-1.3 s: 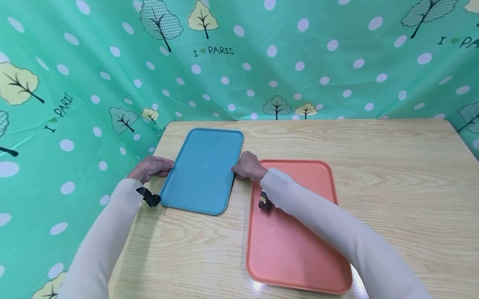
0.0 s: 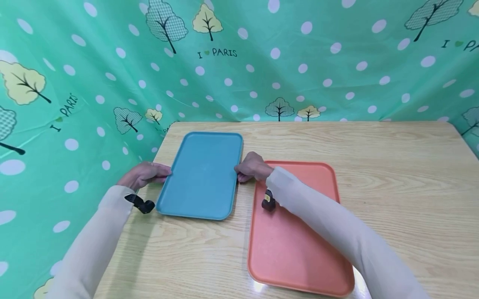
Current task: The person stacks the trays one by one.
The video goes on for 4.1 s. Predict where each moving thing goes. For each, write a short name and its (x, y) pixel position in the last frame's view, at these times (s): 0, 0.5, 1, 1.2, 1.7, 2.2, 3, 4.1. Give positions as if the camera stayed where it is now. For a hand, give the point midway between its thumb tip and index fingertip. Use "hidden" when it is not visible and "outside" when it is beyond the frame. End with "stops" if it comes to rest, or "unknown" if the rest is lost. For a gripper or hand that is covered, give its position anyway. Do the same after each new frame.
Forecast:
blue tray: (204, 174) (214, 177) (238, 182) (249, 187) (270, 199) (286, 211) (301, 219) hidden
left hand: (168, 173) (175, 177) (195, 184) (204, 187) (223, 197) (238, 208) (251, 215) unknown
right hand: (236, 173) (249, 175) (277, 178) (289, 182) (313, 196) (331, 208) (345, 218) unknown

